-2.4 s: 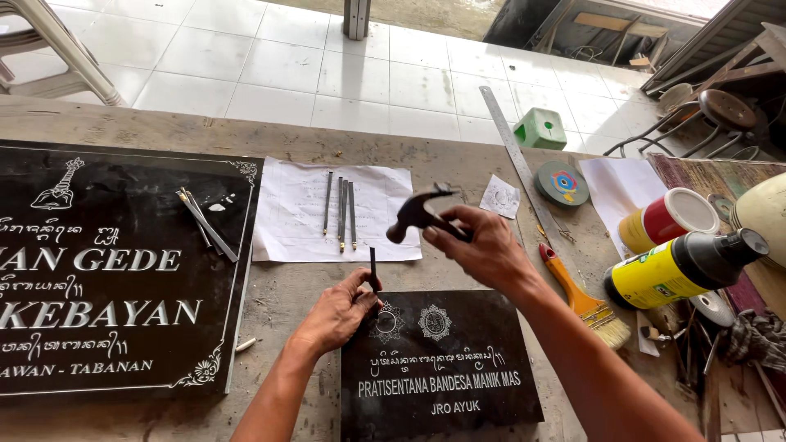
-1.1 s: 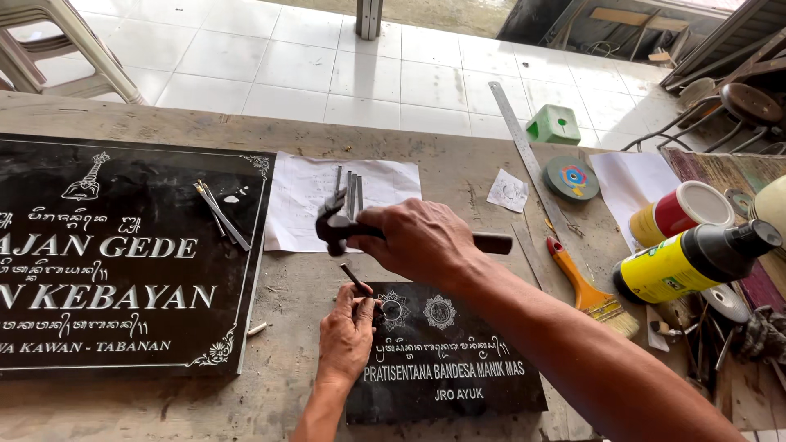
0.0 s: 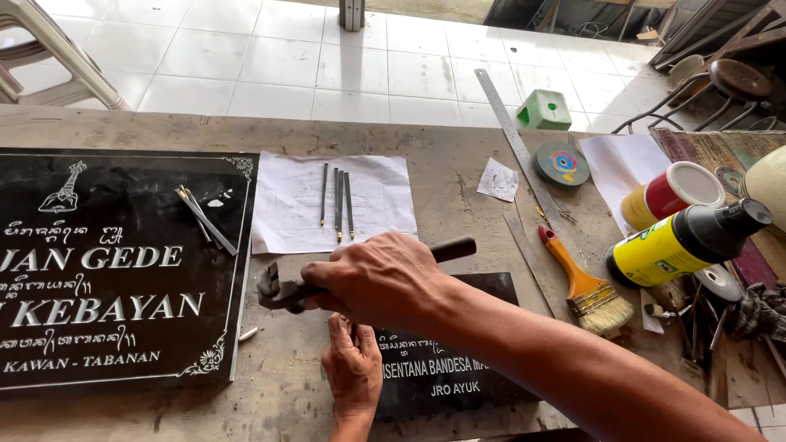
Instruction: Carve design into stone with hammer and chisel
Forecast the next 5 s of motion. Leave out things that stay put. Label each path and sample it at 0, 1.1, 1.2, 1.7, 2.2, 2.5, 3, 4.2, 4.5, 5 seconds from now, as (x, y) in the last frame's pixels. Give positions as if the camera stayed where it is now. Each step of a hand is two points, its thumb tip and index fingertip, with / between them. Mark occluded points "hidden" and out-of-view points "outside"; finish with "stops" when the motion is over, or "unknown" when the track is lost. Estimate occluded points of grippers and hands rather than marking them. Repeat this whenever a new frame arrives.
claw hammer: (338, 280) (451, 220) (461, 209) (432, 200) (457, 239) (469, 298) (512, 306) (493, 261) (495, 249) (470, 233)
thin steel chisel: (352, 327) (394, 263) (396, 261) (383, 255) (327, 261) (307, 266) (416, 272) (414, 268) (412, 268) (406, 261)
left hand: (359, 320)/(356, 317) (391, 288)/(385, 279) (392, 287)/(385, 279) (384, 283)/(379, 281) (319, 276)/(331, 267) (311, 263)/(308, 250) (394, 295)/(393, 285) (399, 296)/(397, 286) (400, 295)/(397, 287) (396, 290)/(393, 283)
right hand: (305, 300)/(326, 281) (441, 226)/(439, 222) (448, 214)/(447, 210) (414, 202)/(414, 197) (444, 245)/(443, 256) (459, 303)/(467, 316) (500, 315)/(494, 305) (477, 267)/(479, 261) (477, 246)/(476, 245) (457, 239)/(457, 237)

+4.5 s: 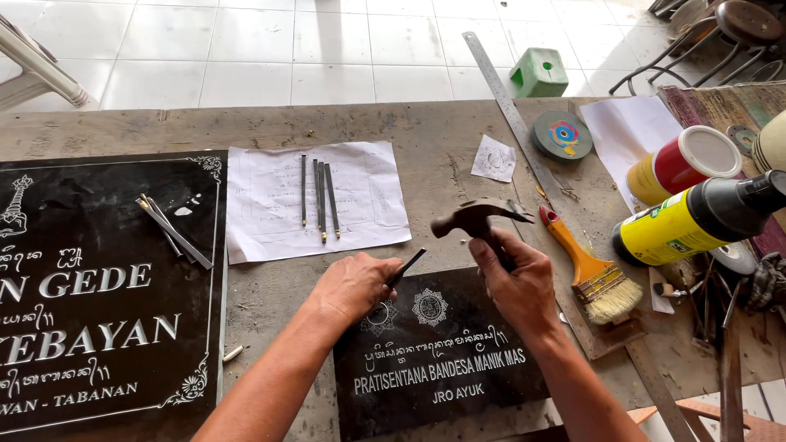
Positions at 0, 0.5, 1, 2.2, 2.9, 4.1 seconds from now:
claw hammer: (494, 243) (465, 227) (485, 270) (485, 283) (371, 211) (379, 190)
thin steel chisel: (404, 269) (396, 264) (357, 289) (279, 247) stops
flat steel chisel: (322, 201) (322, 201) (322, 201) (294, 258) (338, 263) (336, 267)
left hand: (394, 294)/(391, 286) (389, 290)/(386, 282) (387, 306)/(347, 278) (338, 284)/(324, 273) (369, 283)/(360, 284) (364, 284)/(357, 283)
right hand: (474, 242)/(473, 239) (451, 236)/(452, 232) (473, 278)/(483, 296) (468, 287)/(482, 306) (358, 227)/(365, 213) (364, 202)/(363, 187)

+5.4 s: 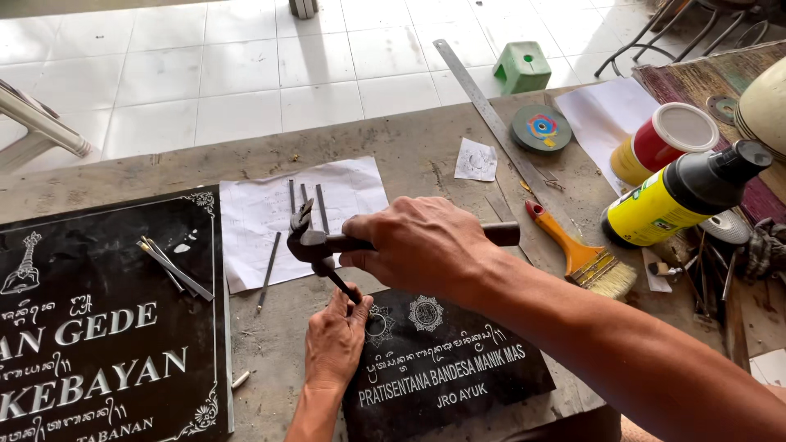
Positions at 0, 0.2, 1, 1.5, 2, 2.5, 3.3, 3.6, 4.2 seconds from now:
claw hammer: (368, 242) (356, 229) (364, 225) (348, 268) (463, 274) (419, 278) (386, 190) (385, 194) (385, 183)
flat steel chisel: (344, 287) (342, 282) (302, 292) (316, 303) (325, 294) (335, 285) (356, 257) (355, 263) (357, 270)
left hand: (369, 301)/(359, 297) (369, 298)/(360, 297) (338, 296)/(327, 295) (345, 305)/(329, 294) (389, 340)/(409, 329) (361, 301)/(354, 287) (375, 286)/(367, 284) (376, 288)/(365, 291) (373, 290)/(364, 295)
right hand: (343, 257)/(359, 246) (337, 233)/(341, 231) (342, 240)/(348, 222) (324, 290)/(354, 266) (451, 301)/(450, 293) (398, 298)/(404, 286) (355, 204)/(364, 198) (351, 204)/(358, 199) (364, 197)/(366, 190)

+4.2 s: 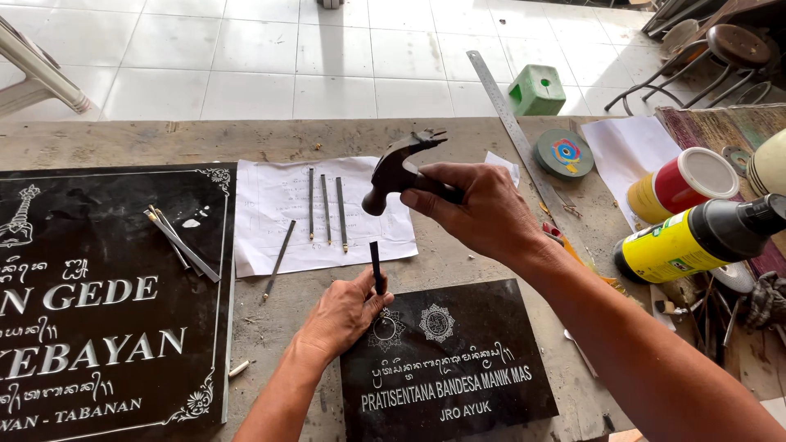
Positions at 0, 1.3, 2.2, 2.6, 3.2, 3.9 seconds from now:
claw hammer: (432, 187) (433, 225) (392, 213) (394, 205) (383, 245) (389, 235)
flat steel chisel: (377, 270) (387, 276) (354, 279) (355, 282) (350, 293) (353, 284)
left hand: (391, 292)/(381, 296) (397, 298)/(388, 303) (379, 296)/(372, 291) stops
right hand: (410, 197)/(411, 191) (408, 224)/(406, 222) (365, 223)/(370, 207) (361, 213)/(375, 200) (337, 264)/(356, 256) (344, 248)/(360, 238)

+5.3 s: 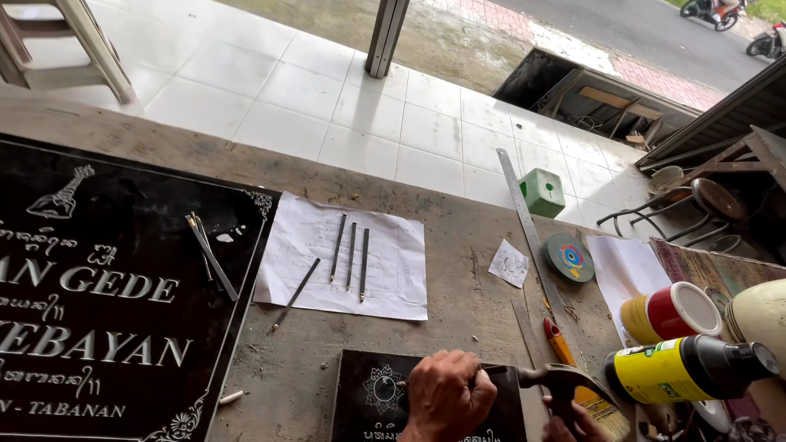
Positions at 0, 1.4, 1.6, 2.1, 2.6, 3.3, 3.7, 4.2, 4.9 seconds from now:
claw hammer: (562, 393) (540, 359) (536, 347) (553, 331) (521, 329) (556, 320) (469, 339) (437, 279) (447, 290)
flat steel chisel: (473, 381) (456, 353) (455, 348) (450, 342) (444, 336) (387, 334) (355, 333) (367, 328) (374, 329)
left hand: (479, 375)/(465, 387) (455, 354)/(440, 372) (454, 351)/(438, 369) (447, 347)/(436, 364) (445, 340)/(433, 360) (433, 357)/(456, 330) (386, 357)/(372, 349) (387, 353)/(379, 347) (391, 355)/(382, 348)
right hand: (555, 417)/(547, 398) (531, 377)/(544, 352) (525, 363)/(532, 334) (536, 338)/(537, 326) (506, 342)/(506, 317) (547, 316)/(539, 324) (448, 352)/(452, 338) (411, 281)/(418, 272) (416, 286)/(420, 283)

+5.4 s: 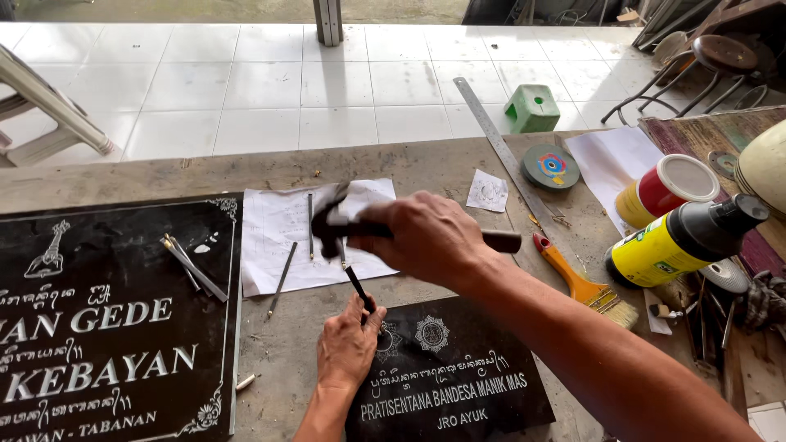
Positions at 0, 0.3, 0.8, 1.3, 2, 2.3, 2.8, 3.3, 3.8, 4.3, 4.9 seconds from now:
claw hammer: (381, 230) (383, 213) (385, 217) (382, 223) (391, 223) (384, 241) (383, 239) (401, 242) (407, 242) (398, 221) (420, 217)
flat steel chisel: (360, 290) (357, 286) (365, 289) (364, 292) (354, 294) (354, 293) (361, 292) (370, 293) (375, 292) (370, 288) (384, 286)
left hand: (381, 310)/(370, 306) (377, 305)/(368, 303) (380, 311)/(373, 307) (383, 312)/(374, 309) (379, 309)/(371, 309) (377, 309)/(370, 307) (382, 311)/(372, 309) (388, 312)/(380, 320) (394, 316)/(384, 320) (393, 306)/(381, 310) (397, 310)/(388, 314)
right hand: (351, 239)/(357, 225) (354, 222)/(360, 204) (356, 226)/(360, 205) (357, 232)/(356, 211) (358, 232)/(369, 219) (351, 247)/(366, 248) (351, 247)/(363, 248) (370, 250)/(379, 246) (381, 250)/(384, 245) (376, 232)/(379, 221) (401, 233)/(403, 224)

